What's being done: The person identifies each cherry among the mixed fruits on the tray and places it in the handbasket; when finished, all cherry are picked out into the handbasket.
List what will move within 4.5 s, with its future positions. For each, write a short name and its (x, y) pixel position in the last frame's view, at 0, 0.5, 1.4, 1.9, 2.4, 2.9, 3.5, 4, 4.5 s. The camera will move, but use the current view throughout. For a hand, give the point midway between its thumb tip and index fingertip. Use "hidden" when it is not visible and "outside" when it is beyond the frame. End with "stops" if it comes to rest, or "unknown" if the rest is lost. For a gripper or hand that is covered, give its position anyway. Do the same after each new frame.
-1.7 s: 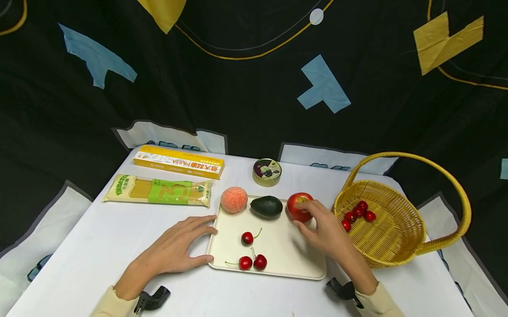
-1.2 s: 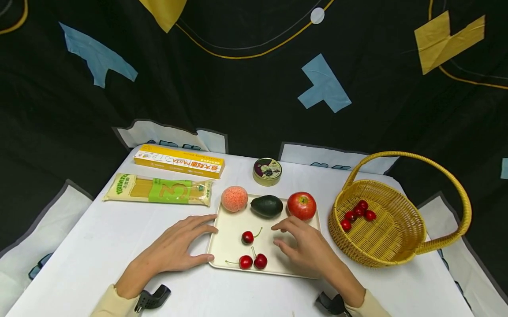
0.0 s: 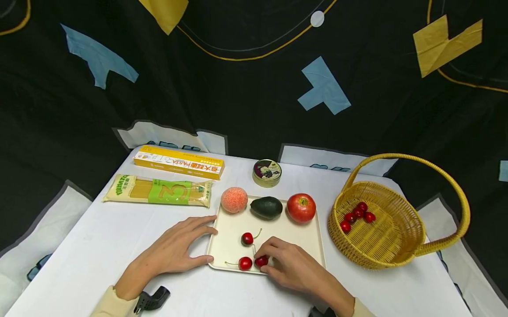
red cherry: (262, 261) (282, 238) (342, 215) (359, 215) (363, 218) (365, 219) (365, 220) (366, 220) hidden
right hand: (253, 262) (274, 241) (333, 215) (349, 217) (354, 219) (355, 221) (356, 221) (357, 221) (351, 217)

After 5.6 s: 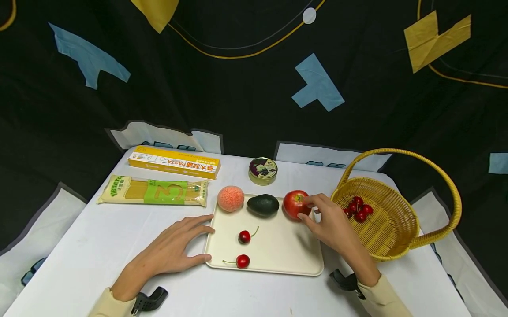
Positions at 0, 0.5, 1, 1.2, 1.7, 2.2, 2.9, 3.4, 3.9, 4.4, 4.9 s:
red cherry: (245, 237) (245, 237) (245, 237) (245, 237) (245, 237) (249, 235) (271, 231) (293, 225) (319, 216) (347, 213) (357, 217)
right hand: (294, 209) (267, 215) (245, 229) (242, 233) (241, 238) (245, 235) (266, 233) (288, 227) (313, 218) (340, 215) (350, 219)

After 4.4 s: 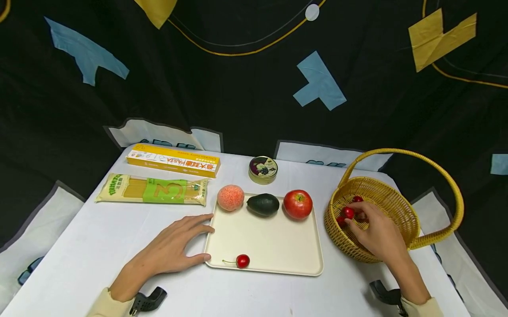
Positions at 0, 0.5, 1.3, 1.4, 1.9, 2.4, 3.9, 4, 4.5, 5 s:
red cherry: (348, 213) (358, 217) stops
right hand: (340, 215) (351, 219) (351, 221) (351, 221) (351, 220) (346, 216) (268, 224) (264, 227) (245, 250) (236, 261)

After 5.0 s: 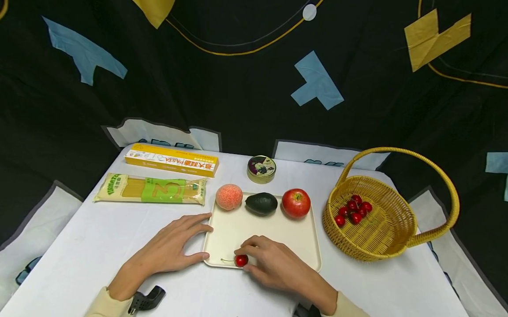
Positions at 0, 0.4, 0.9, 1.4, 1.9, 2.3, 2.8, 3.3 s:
red cherry: (241, 260) (244, 261) (257, 245) (292, 223) (325, 214) (341, 214) (353, 218) hidden
right hand: (235, 260) (236, 262) (249, 248) (283, 226) (314, 216) (332, 215) (345, 217) unknown

